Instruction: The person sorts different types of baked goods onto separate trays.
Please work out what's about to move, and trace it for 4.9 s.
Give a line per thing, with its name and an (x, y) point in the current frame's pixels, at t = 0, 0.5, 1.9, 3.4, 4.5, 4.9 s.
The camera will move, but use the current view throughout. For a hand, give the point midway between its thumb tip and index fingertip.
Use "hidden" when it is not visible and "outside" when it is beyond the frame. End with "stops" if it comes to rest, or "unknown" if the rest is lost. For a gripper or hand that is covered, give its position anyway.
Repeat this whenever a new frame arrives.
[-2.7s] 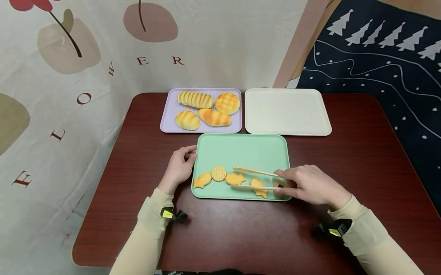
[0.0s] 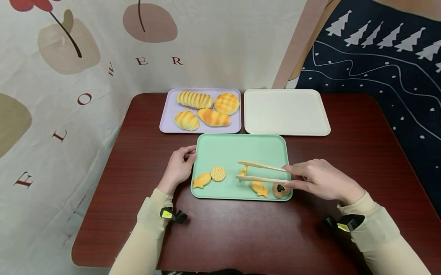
wooden tongs: (269, 180) (272, 172) (282, 139) (282, 121) (289, 130) (290, 131)
fish-shaped cracker: (243, 172) (248, 163) (261, 129) (263, 113) (268, 121) (269, 122)
right hand: (277, 180) (282, 172) (294, 139) (291, 121) (300, 130) (303, 132)

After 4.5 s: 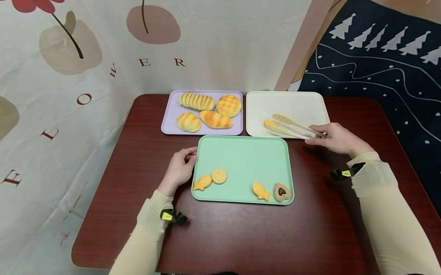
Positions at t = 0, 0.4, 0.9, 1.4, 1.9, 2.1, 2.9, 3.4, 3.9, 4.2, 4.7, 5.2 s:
wooden tongs: (291, 133) (292, 134) (289, 144) (270, 164) (253, 179) (249, 180) (246, 181) (246, 181) (247, 180) (249, 179) (253, 173) (260, 164)
round cracker: (219, 176) (219, 176) (219, 176) (219, 176) (219, 176) (219, 176) (219, 176) (219, 176) (220, 174) (222, 172) (226, 165) (232, 155)
right hand: (302, 133) (305, 135) (298, 143) (277, 162) (260, 174) (256, 175) (252, 176) (252, 177) (253, 175) (257, 175) (271, 177) (271, 162)

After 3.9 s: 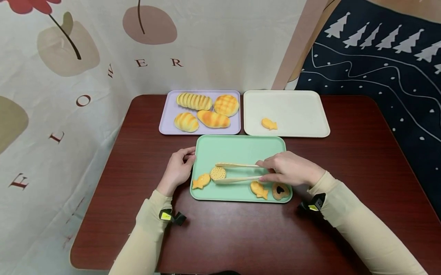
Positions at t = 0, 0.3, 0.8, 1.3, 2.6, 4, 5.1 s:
wooden tongs: (245, 179) (247, 177) (251, 171) (258, 162) (288, 136) (306, 131) (307, 133)
round cracker: (218, 173) (220, 171) (224, 164) (230, 154) (261, 123) (287, 119) (288, 121)
right hand: (251, 174) (254, 173) (268, 175) (269, 161) (298, 135) (317, 133) (318, 136)

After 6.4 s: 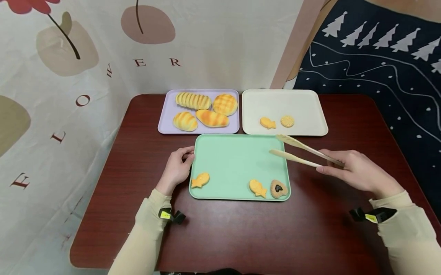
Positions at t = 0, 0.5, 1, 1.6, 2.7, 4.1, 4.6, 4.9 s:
wooden tongs: (302, 161) (292, 181) (283, 195) (282, 200) (284, 194) (304, 159) (312, 146) (316, 138)
fish-shaped cracker: (258, 188) (258, 188) (258, 188) (258, 188) (260, 181) (279, 143) (288, 130) (294, 121)
right hand: (312, 161) (302, 182) (294, 196) (291, 199) (294, 194) (315, 161) (324, 148) (329, 140)

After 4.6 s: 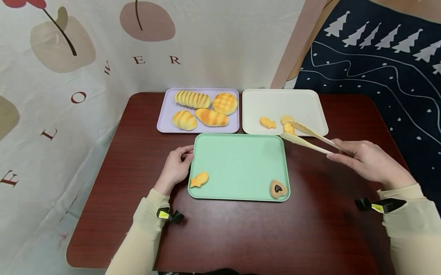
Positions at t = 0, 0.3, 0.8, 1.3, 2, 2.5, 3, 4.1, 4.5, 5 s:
wooden tongs: (313, 147) (317, 138) (324, 133) (326, 131) (323, 131) (323, 131) (310, 138) (244, 179) (234, 182) (229, 183)
fish-shaped cracker: (289, 130) (296, 121) (303, 115) (307, 113) (306, 115) (305, 119) stops
right hand: (325, 149) (330, 140) (335, 135) (337, 133) (333, 132) (332, 133) (321, 139) (251, 174) (240, 176) (235, 177)

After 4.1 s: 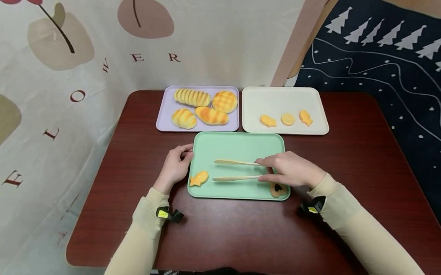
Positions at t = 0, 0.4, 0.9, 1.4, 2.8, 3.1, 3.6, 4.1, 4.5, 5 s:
wooden tongs: (243, 178) (233, 181) (229, 182) (230, 182) (240, 175) (243, 172) (249, 164) (259, 151) (267, 142) (273, 133)
fish-shaped cracker: (199, 179) (199, 179) (199, 179) (201, 181) (210, 172) (212, 168) (218, 157) (229, 141) (240, 130) (249, 120)
right hand: (251, 173) (239, 175) (235, 176) (237, 179) (249, 172) (252, 172) (259, 166) (267, 152) (274, 143) (281, 135)

